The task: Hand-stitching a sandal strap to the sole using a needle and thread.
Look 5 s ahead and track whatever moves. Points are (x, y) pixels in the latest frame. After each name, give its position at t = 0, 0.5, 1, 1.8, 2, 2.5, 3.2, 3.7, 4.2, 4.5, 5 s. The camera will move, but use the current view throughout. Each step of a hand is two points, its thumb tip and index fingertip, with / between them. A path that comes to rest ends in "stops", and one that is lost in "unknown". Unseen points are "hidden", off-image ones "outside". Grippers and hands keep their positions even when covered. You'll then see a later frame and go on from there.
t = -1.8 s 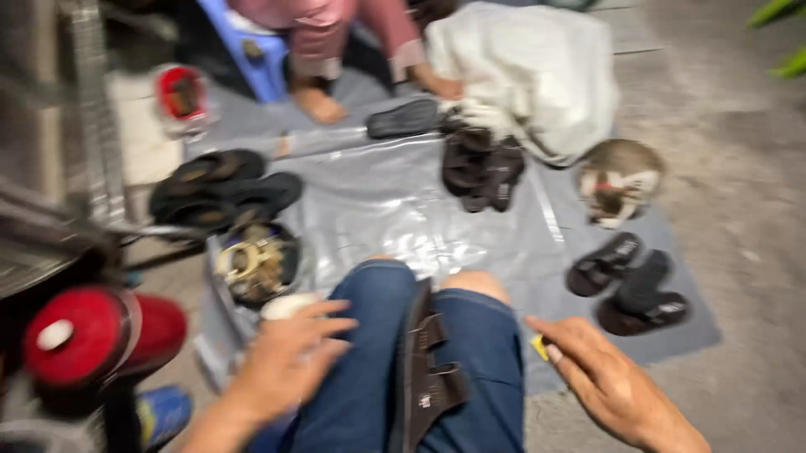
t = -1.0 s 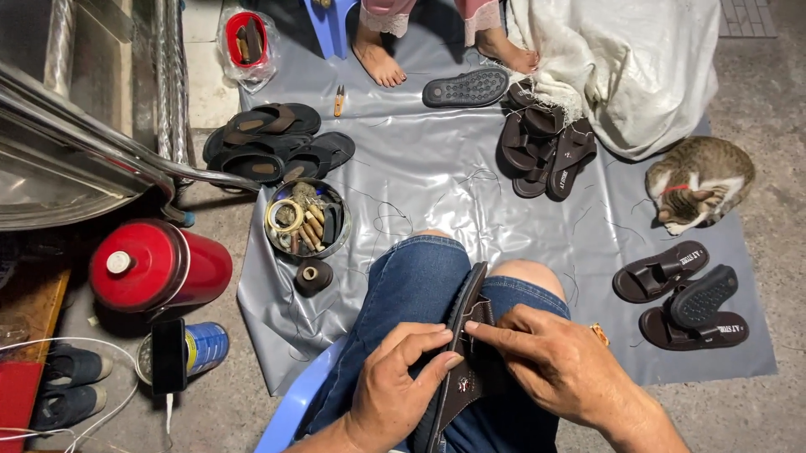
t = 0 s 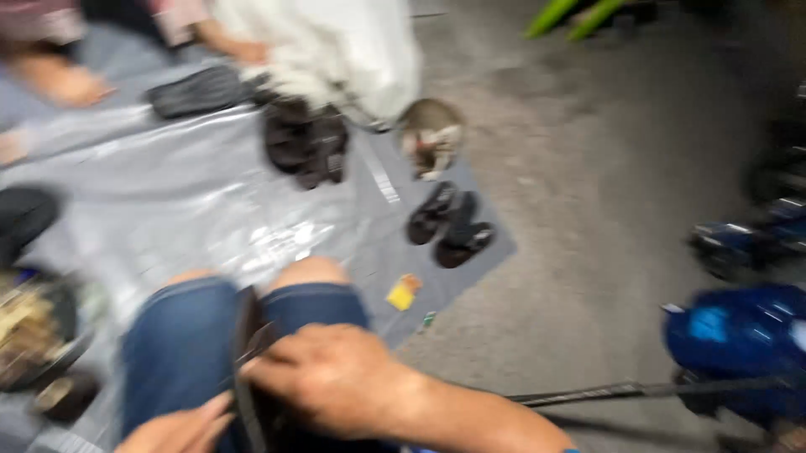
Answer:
dark brown strap sandal: (254, 371) (316, 313) (306, 331) (331, 399) (329, 406) (319, 408) (322, 409) (319, 407) (320, 400) (314, 407) (315, 406)
stitching awl needle: hidden hidden hidden hidden (385, 335) (373, 369) (361, 358) (352, 350) (347, 360) (324, 359) hidden
thin dark thread: hidden (326, 319) (336, 326) (353, 339) (357, 342) (323, 372) (328, 374) (314, 351) (327, 350) hidden hidden
right hand: (295, 382)/(264, 360) (341, 369)/(305, 343) (333, 385)/(299, 363) (387, 387)/(339, 351) (421, 357)/(377, 328) (342, 373)/(348, 386) (391, 365)/(376, 323) (339, 357)/(328, 349) (370, 362)/(332, 338) (362, 369)/(317, 349) (358, 366)/(313, 355)

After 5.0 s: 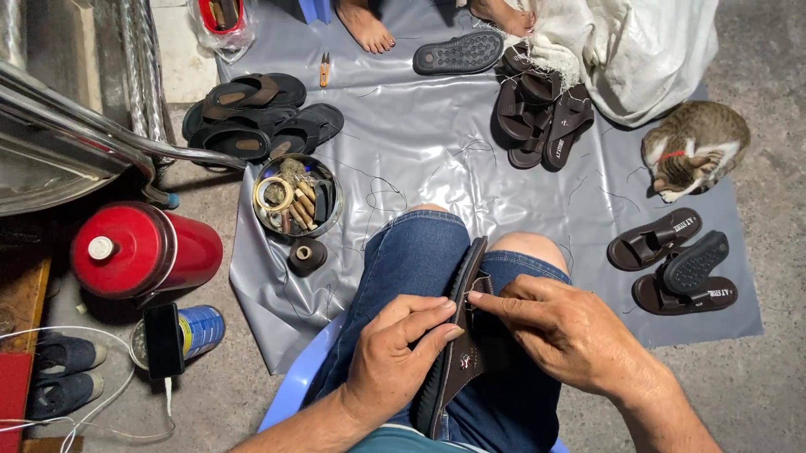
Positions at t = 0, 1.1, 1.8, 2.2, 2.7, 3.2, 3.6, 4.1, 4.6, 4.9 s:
dark brown strap sandal: (457, 342) (457, 337) (457, 339) (462, 346) (456, 346) (465, 342) (463, 351) (456, 339) (448, 315) (457, 329)
stitching awl needle: hidden (465, 301) (505, 306) (530, 309) (503, 323) (502, 320) (509, 320) hidden hidden hidden
thin dark thread: hidden hidden hidden (502, 306) (467, 320) (485, 312) hidden hidden hidden hidden
left hand: (454, 329)/(453, 307) (387, 322)/(394, 317) (429, 314)/(488, 290) (485, 316)/(491, 301) (452, 330)/(458, 324) (424, 321)/(439, 287) (449, 376)/(465, 313) (455, 343)/(454, 276) (437, 356)/(428, 306) (327, 273)/(337, 279)
right hand: (511, 323)/(470, 295) (501, 330)/(479, 303) (523, 345)/(483, 300) (548, 334)/(517, 280) (482, 324)/(491, 328) (521, 325)/(522, 287) (490, 307)/(483, 297) (483, 330)/(483, 321) (466, 356)/(456, 356) (531, 345)/(525, 296)

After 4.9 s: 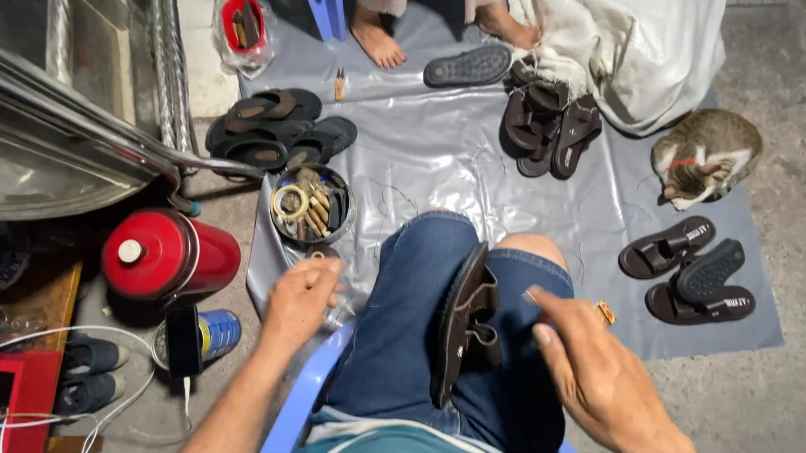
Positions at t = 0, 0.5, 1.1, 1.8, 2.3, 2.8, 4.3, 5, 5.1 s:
dark brown strap sandal: (465, 322) (461, 314) (469, 297) (473, 312) (474, 313) (477, 315) (488, 320) (477, 320) (478, 321)
stitching awl needle: hidden hidden hidden (475, 293) (476, 292) hidden (519, 317) (529, 311) (532, 309)
thin dark thread: hidden hidden hidden hidden hidden hidden (499, 299) (480, 300) (480, 299)
left hand: (341, 270)/(350, 276) (454, 329)/(447, 304) (461, 329)/(461, 311) (423, 305)/(436, 305) (456, 291)/(460, 279) (446, 304)/(496, 286) (460, 322)/(470, 278) (467, 336)/(468, 277) (463, 315)/(473, 286)
right hand: (536, 337)/(530, 291) (506, 335)/(471, 298) (492, 330)/(471, 299) (503, 323)/(486, 294) (502, 322)/(488, 292) (552, 350)/(512, 297) (524, 323)/(519, 288) (500, 297)/(490, 289) (496, 296)/(489, 289)

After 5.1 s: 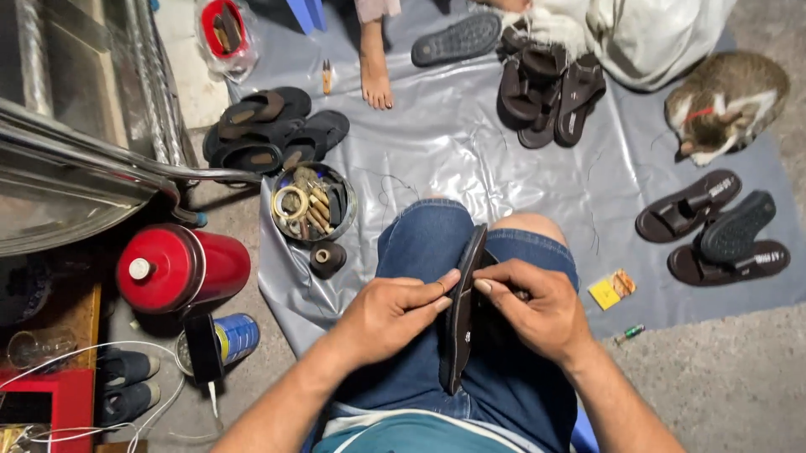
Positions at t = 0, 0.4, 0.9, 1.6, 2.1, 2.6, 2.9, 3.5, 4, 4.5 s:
stitching awl needle: (518, 293) (507, 292) (485, 289) (456, 284) (453, 281) (482, 288) (499, 292) (479, 302) (492, 297) (504, 291)
thin dark thread: (463, 287) (474, 278) (462, 283) (444, 289) (445, 287) (472, 292) (489, 296) (468, 302) (445, 288) (470, 289)
left hand: (446, 305)/(455, 275) (357, 251)/(368, 258) (452, 318)/(447, 289) (425, 315)/(434, 299) (435, 294)/(437, 258) (457, 315)/(477, 262) (473, 298)/(477, 284) (456, 315)/(458, 305) (431, 309)/(437, 293) (409, 299)/(426, 290)
right hand: (480, 283)/(472, 276) (501, 322)/(486, 266) (505, 307)/(467, 278) (480, 307)/(470, 283) (480, 310)/(465, 279) (579, 320)/(529, 269) (538, 322)/(502, 273) (483, 308)/(480, 285) (671, 273)/(655, 265) (486, 300)/(489, 284)

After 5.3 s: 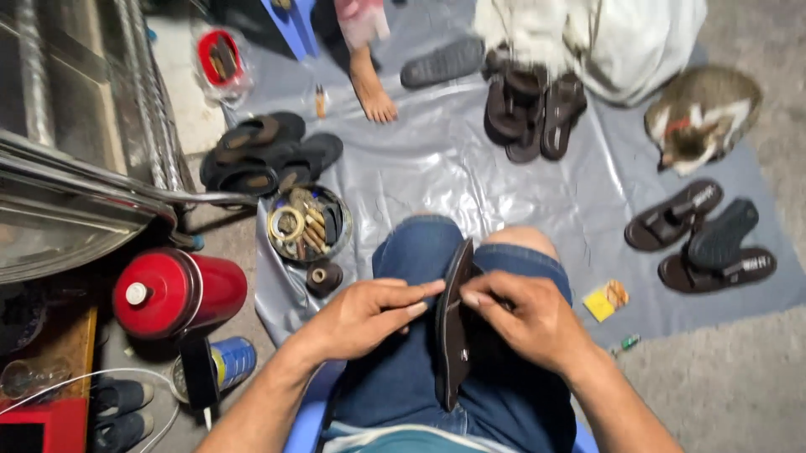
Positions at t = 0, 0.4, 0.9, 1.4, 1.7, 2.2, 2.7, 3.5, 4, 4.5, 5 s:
stitching awl needle: (501, 303) (486, 298) (467, 291) (450, 285) (442, 283) (481, 290) (518, 296) (549, 301) (540, 294) (531, 287) (512, 286)
thin dark thread: hidden hidden hidden (430, 295) (442, 294) (464, 293) (489, 292) (472, 306) (483, 284) (468, 288) (475, 288)
left hand: (415, 304)/(436, 282) (403, 283)/(403, 260) (453, 313)/(448, 294) (397, 317)/(404, 308) (419, 311)/(426, 301) (419, 306)/(462, 267) (465, 295)/(470, 286) (434, 321)/(446, 312) (421, 303)/(434, 276) (373, 307)/(405, 275) (326, 226)/(341, 233)
right hand: (468, 297)/(461, 281) (501, 309)/(460, 281) (497, 313)/(461, 279) (478, 307)/(462, 284) (471, 306)/(455, 283) (561, 310)/(514, 272) (536, 313)/(509, 257) (533, 295)/(529, 300) (527, 284)/(526, 249) (495, 277)/(484, 270) (524, 303)/(505, 261)

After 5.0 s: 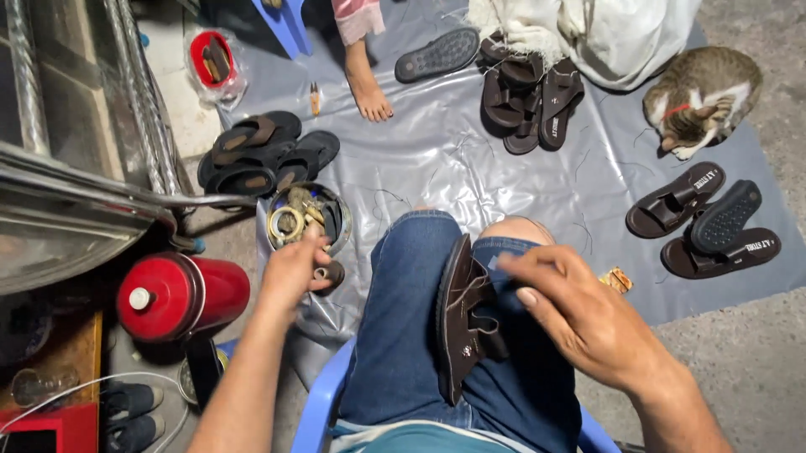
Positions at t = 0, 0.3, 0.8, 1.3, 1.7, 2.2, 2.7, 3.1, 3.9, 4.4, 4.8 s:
stitching awl needle: (510, 283) (495, 283) (472, 282) (450, 281) (445, 279) (538, 269) (532, 275) (528, 280) (516, 289) (509, 296) (506, 292)
thin dark thread: (474, 286) (465, 287) (450, 289) (435, 290) (433, 280) (511, 281) (492, 283) (478, 280) (565, 258) (460, 297) (454, 288)
left hand: (324, 226)/(339, 233) (446, 313)/(437, 273) (449, 310)/(447, 288) (415, 313)/(421, 297) (426, 285)/(428, 267) (452, 306)/(470, 267) (478, 298)/(476, 277) (467, 288)/(472, 277) (437, 314)/(441, 306) (410, 304)/(423, 299) (438, 322)/(441, 269)
right hand: (522, 299)/(503, 258) (499, 304)/(458, 277) (499, 299)/(459, 276) (478, 300)/(463, 280) (475, 304)/(459, 279) (579, 303)/(532, 268) (550, 302)/(506, 266) (488, 279)/(480, 264) (658, 280)/(670, 277) (475, 289)/(468, 281) (470, 281)/(461, 274)

